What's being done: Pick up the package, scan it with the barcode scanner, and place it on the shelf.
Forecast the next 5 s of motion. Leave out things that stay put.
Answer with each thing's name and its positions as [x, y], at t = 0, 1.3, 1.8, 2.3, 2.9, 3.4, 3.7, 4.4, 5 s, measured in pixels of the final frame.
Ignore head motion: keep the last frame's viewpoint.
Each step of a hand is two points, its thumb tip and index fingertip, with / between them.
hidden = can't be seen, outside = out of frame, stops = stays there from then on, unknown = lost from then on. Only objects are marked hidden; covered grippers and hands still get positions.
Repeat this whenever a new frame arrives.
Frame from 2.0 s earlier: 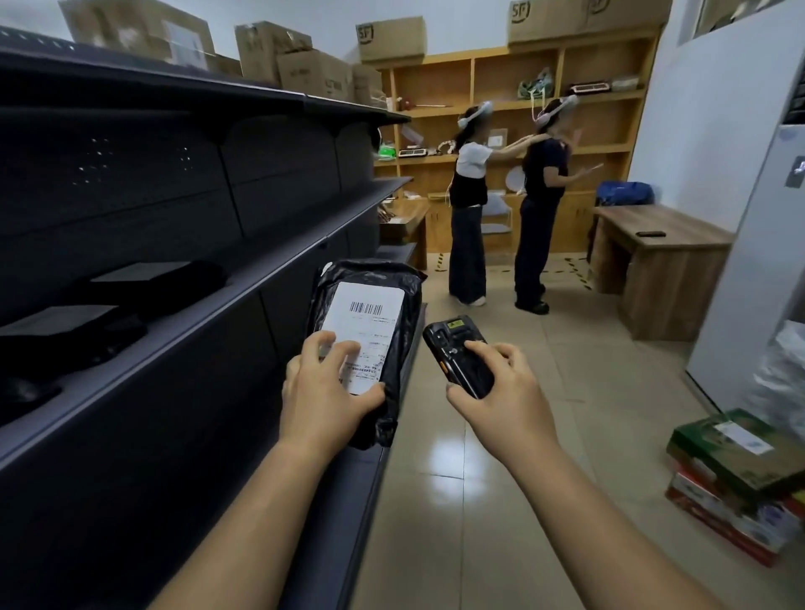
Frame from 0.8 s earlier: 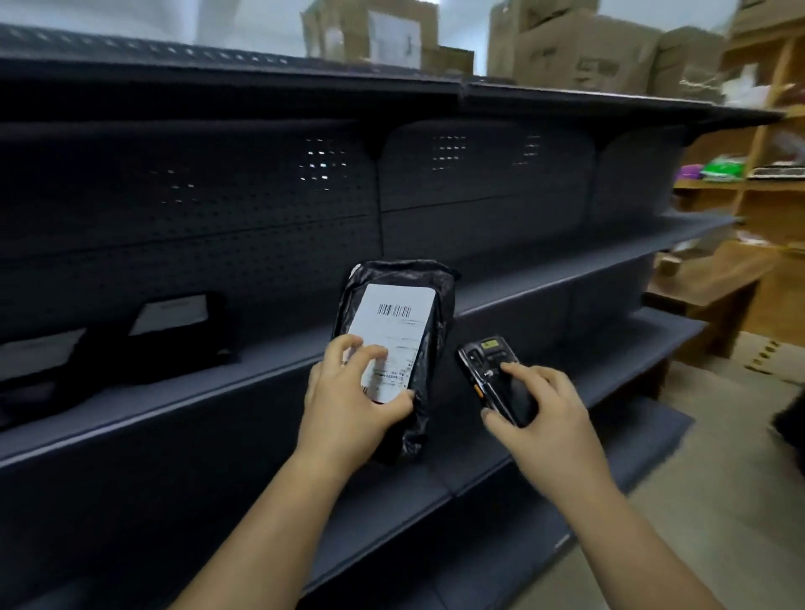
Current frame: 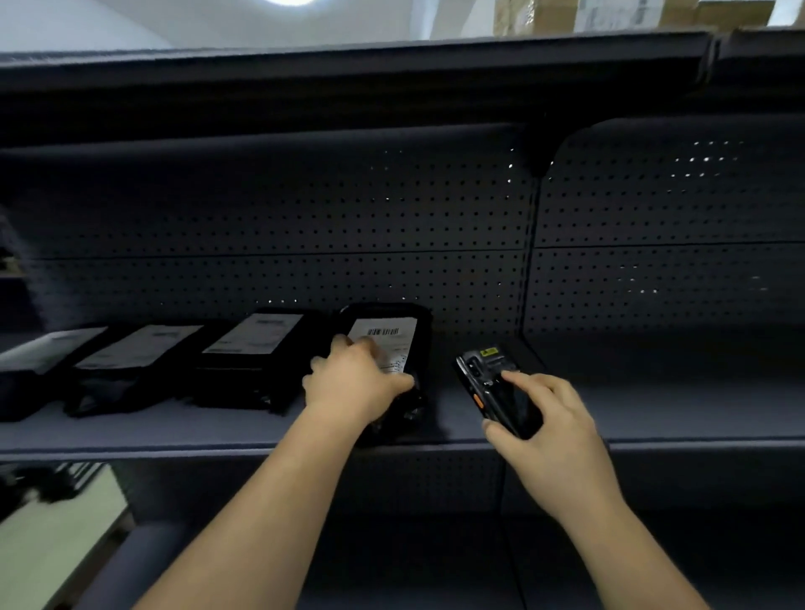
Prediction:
black handheld barcode scanner: [498, 389] [488, 370] [48, 521] outside outside outside outside outside outside
left hand: [409, 376]/[375, 351] [395, 373]/[368, 339] outside outside outside outside outside outside outside
right hand: [486, 423]/[500, 370] [480, 401]/[488, 352] [14, 608]/[67, 493] outside outside outside outside outside outside

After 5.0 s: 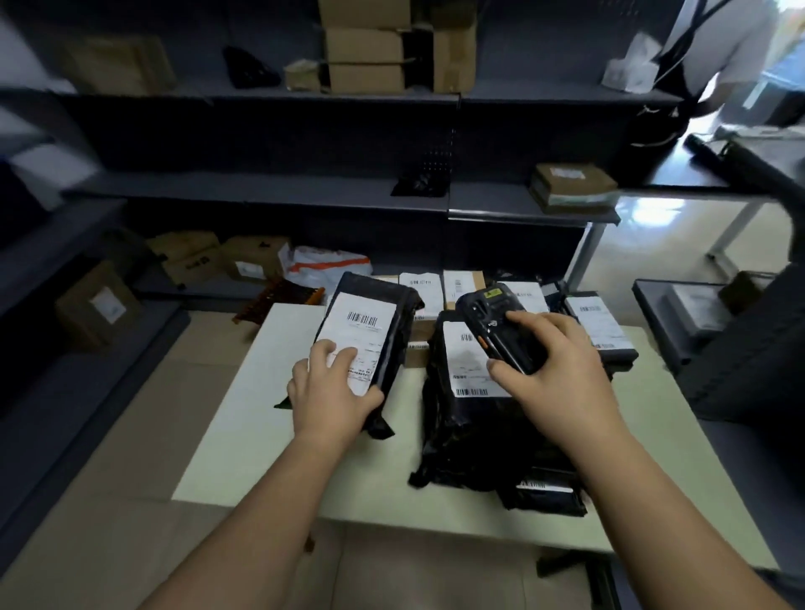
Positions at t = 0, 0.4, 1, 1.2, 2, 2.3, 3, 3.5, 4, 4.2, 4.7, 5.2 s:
black handheld barcode scanner: [502, 328] [566, 214] [639, 147] [642, 147] [718, 100] [752, 112] outside hidden hidden hidden hidden hidden
black package with white label: [360, 346] [392, 160] [453, 98] [467, 74] [501, 17] [520, 16] outside hidden hidden hidden hidden hidden
left hand: [376, 389]/[355, 354] [418, 231]/[381, 180] [469, 196]/[440, 142] [483, 177]/[455, 124] [510, 123]/[485, 66] [528, 129]/[500, 69] outside unknown
right hand: [492, 363]/[505, 311] [546, 259]/[570, 187] [621, 199]/[635, 120] [627, 195]/[642, 117] [708, 152]/[712, 74] [746, 166]/[746, 86] outside unknown

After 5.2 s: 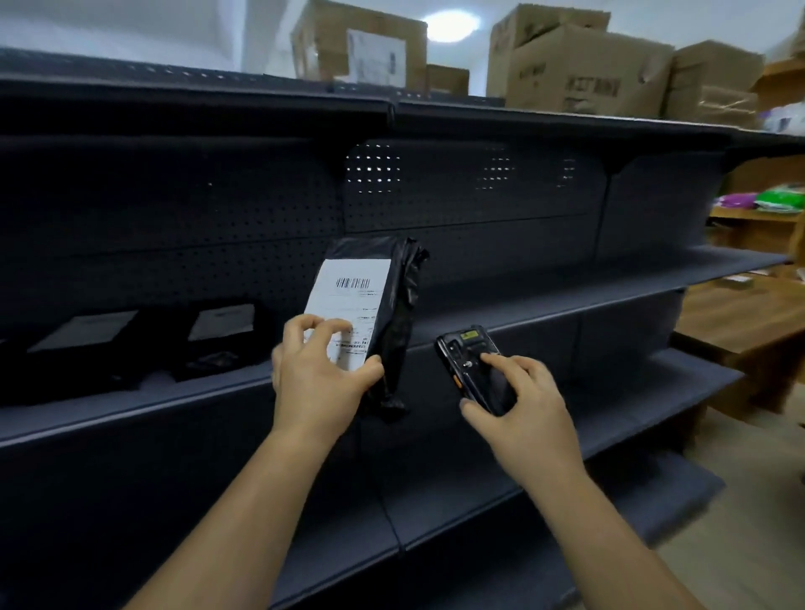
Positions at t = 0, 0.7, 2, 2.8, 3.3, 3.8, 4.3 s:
black handheld barcode scanner: [477, 369] [429, 298] [404, 309] outside hidden hidden outside
black package with white label: [358, 319] [335, 306] [343, 296] hidden hidden hidden hidden
left hand: [377, 357]/[356, 329] [364, 301]/[330, 298] [347, 322]/[321, 312] unknown
right hand: [465, 401]/[480, 355] [426, 320]/[427, 290] [402, 333]/[399, 300] outside unknown

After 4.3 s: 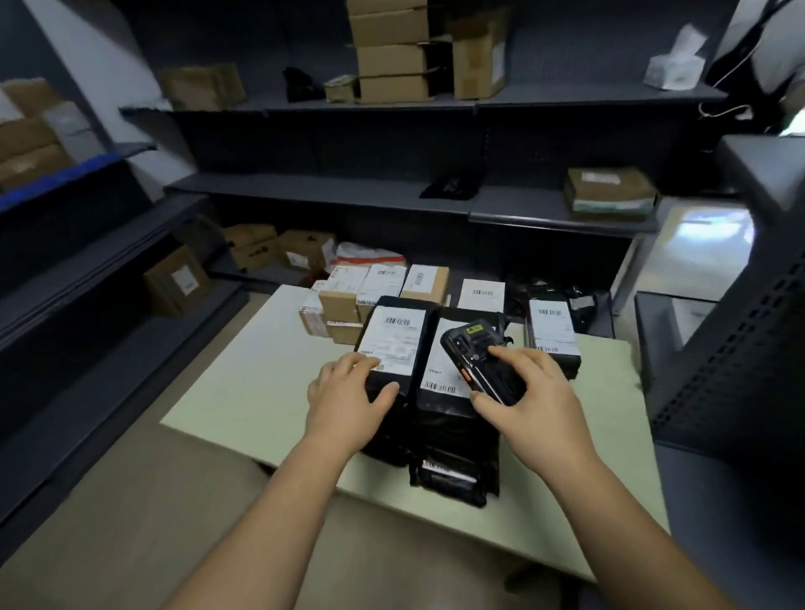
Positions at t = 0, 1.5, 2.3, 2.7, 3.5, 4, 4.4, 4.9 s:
black handheld barcode scanner: [483, 362] [464, 142] [418, 118] [458, 118] [511, 186] hidden hidden hidden
black package with white label: [392, 343] [349, 112] [340, 68] [392, 54] [375, 112] hidden hidden hidden
left hand: [393, 379]/[377, 353] [379, 182]/[347, 137] [365, 163]/[335, 109] [407, 153]/[383, 98] [388, 213]/[365, 152] unknown
right hand: [475, 395]/[486, 347] [450, 186]/[476, 117] [403, 166]/[426, 98] [442, 164]/[470, 93] [482, 235]/[525, 162] unknown

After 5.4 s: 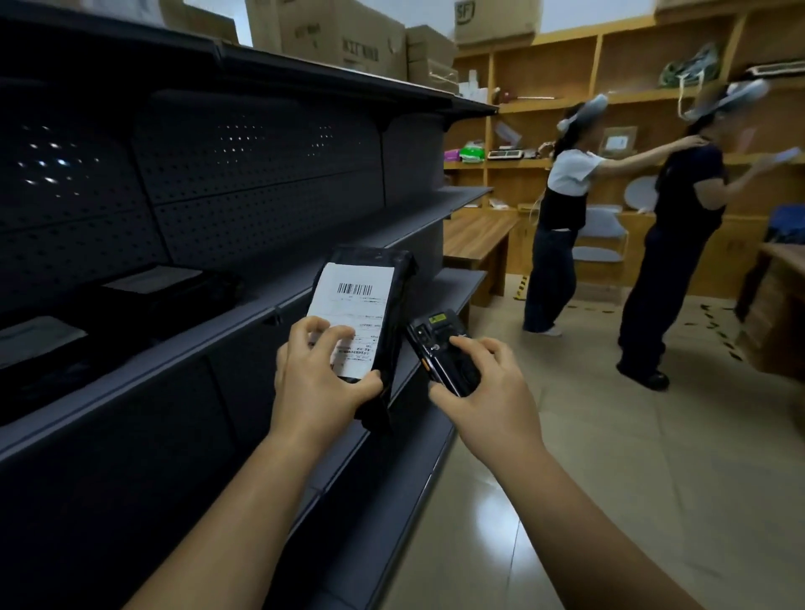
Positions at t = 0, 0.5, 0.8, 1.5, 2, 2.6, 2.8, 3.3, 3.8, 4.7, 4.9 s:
black handheld barcode scanner: [444, 353] [403, 257] [364, 241] [342, 234] [337, 232] [344, 237] [331, 257] outside hidden hidden hidden
black package with white label: [357, 323] [324, 235] [284, 223] [267, 257] [273, 249] [267, 246] [267, 246] hidden hidden hidden hidden
left hand: [377, 374]/[355, 335] [348, 258]/[322, 240] [310, 226]/[281, 221] [292, 246]/[256, 251] [299, 248]/[268, 247] [313, 249]/[277, 245] [311, 278]/[271, 272] outside unknown
right hand: [434, 385]/[450, 338] [405, 281]/[402, 249] [368, 261]/[362, 234] [349, 249]/[337, 229] [345, 248]/[333, 227] [352, 255]/[339, 233] [343, 278]/[326, 251] outside unknown

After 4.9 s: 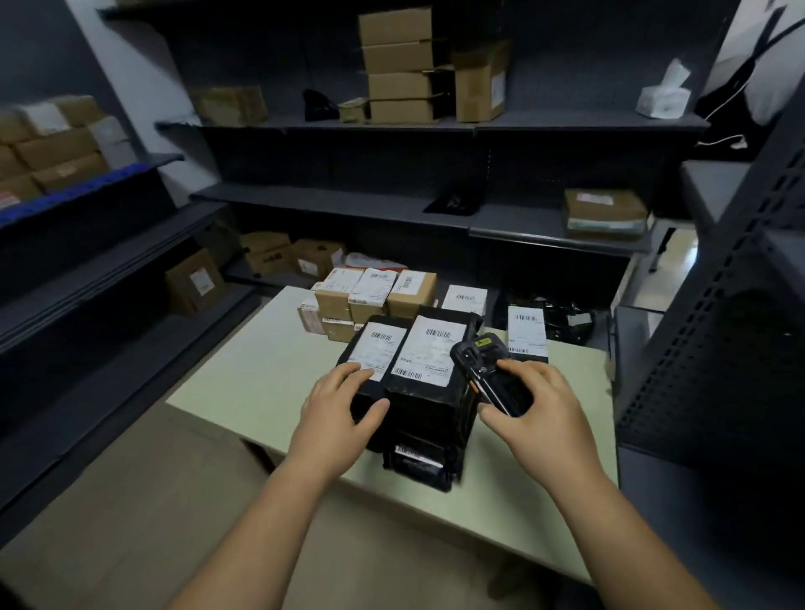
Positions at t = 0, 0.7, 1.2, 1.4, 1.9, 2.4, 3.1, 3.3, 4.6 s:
black handheld barcode scanner: [493, 375] [441, 338] [427, 327] [428, 328] [431, 296] [427, 162] [399, 177] [403, 159] [521, 223]
black package with white label: [374, 355] [372, 353] [362, 347] [365, 348] [351, 291] [339, 122] [343, 93] [350, 72] [422, 134]
left hand: [381, 398]/[370, 367] [391, 372]/[380, 351] [386, 367]/[376, 346] [385, 375]/[373, 348] [364, 330]/[353, 301] [361, 189]/[339, 147] [360, 178]/[338, 134] [366, 161]/[343, 114] [426, 218]/[415, 165]
right hand: [484, 407]/[496, 362] [430, 361]/[447, 330] [414, 349]/[435, 319] [413, 351]/[434, 321] [418, 321]/[438, 286] [412, 200]/[438, 143] [382, 224]/[408, 166] [386, 207]/[410, 151] [475, 271]/[533, 208]

